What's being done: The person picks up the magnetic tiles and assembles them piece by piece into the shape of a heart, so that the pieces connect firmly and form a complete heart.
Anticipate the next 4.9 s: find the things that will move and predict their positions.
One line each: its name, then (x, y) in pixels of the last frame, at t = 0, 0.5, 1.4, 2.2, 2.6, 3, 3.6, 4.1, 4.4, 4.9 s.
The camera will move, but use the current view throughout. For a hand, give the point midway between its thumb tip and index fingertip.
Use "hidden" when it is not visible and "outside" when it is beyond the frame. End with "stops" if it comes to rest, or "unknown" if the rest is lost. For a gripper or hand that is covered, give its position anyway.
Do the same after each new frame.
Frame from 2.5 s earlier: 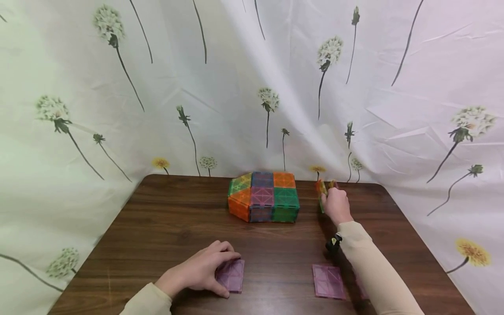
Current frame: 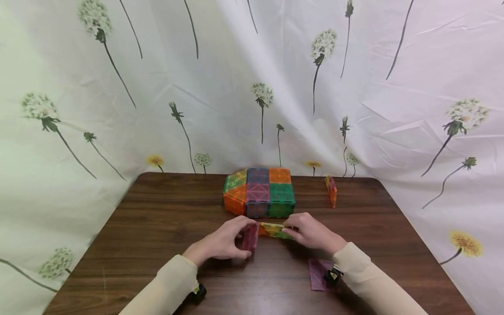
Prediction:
yellow-purple-orange tile trapezoid: (332, 190) (332, 190) (330, 189) (331, 189) (332, 195) (330, 197) (318, 208) (296, 233) (284, 241) (276, 245)
right hand: (272, 231) (272, 225) (324, 189) (326, 188) (331, 194) (331, 198) (319, 208) (295, 229) (282, 237) (273, 241)

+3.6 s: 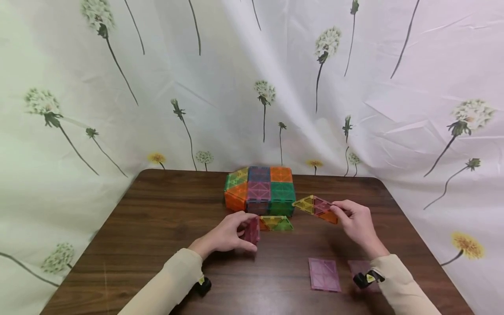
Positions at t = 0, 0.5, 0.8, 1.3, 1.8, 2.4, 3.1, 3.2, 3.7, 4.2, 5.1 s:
yellow-purple-orange tile trapezoid: (319, 207) (297, 232) (284, 239) (276, 243) (274, 248) stops
purple square magnetic tile: (324, 275) (324, 275) (324, 275) (324, 275) (324, 275) (319, 274) (311, 249) (308, 244) (297, 236) stops
right hand: (320, 207) (296, 227) (283, 235) (274, 239) (274, 243) (300, 270) (295, 243) (293, 238) (284, 233) (281, 233) (307, 248)

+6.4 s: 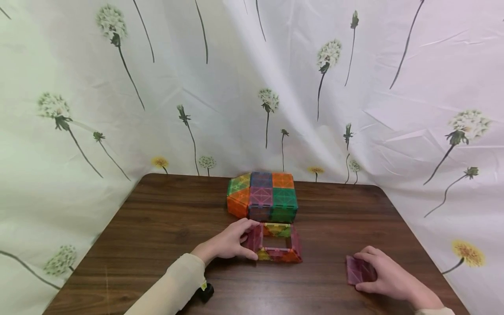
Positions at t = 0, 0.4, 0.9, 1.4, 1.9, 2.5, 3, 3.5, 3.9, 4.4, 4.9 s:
purple square magnetic tile: (359, 271) (348, 256) (328, 239) (301, 233) (282, 235) (278, 236) (278, 235) (278, 235) (278, 235) (276, 239) (274, 247)
right hand: (343, 270) (332, 255) (312, 238) (286, 233) (266, 234) (274, 235) (280, 240) (281, 239) (280, 237) (279, 231) (278, 230)

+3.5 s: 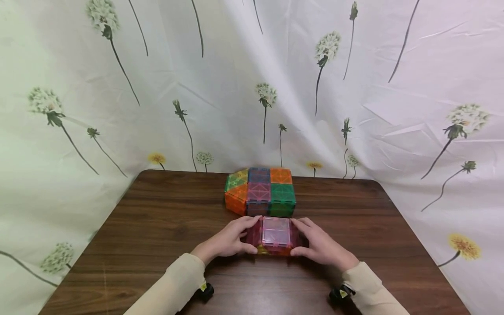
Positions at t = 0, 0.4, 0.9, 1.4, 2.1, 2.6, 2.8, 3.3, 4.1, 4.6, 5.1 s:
purple square magnetic tile: (254, 233) (254, 230) (251, 233) (251, 233) (250, 225) (251, 222) (253, 222) hidden hidden hidden hidden
orange-yellow-green tile trapezoid: hidden hidden hidden (270, 224) (269, 217) (271, 214) (272, 214) (272, 213) (264, 215) (252, 211) (252, 211)
purple square magnetic tile: (295, 234) (294, 233) (293, 234) hidden hidden hidden hidden hidden (279, 230) (266, 232) (266, 231)
purple square magnetic tile: (276, 230) (276, 230) (274, 234) (272, 242) (269, 234) (272, 231) (273, 230) (273, 231) (259, 232) (245, 229) hidden
large multicolored magnetic tile assembly: (261, 191) (261, 191) (261, 191) (261, 191) (261, 191) (261, 191) (261, 191) (260, 189) (264, 189) (269, 191) (271, 191)
left hand: (250, 231) (249, 230) (249, 226) (249, 226) (247, 219) (248, 217) (252, 218) (255, 218) (241, 215) (230, 211) (241, 217)
right hand: (279, 234) (278, 232) (276, 226) (276, 225) (273, 219) (276, 212) (278, 202) (272, 195) (273, 204) (280, 203) (289, 192)

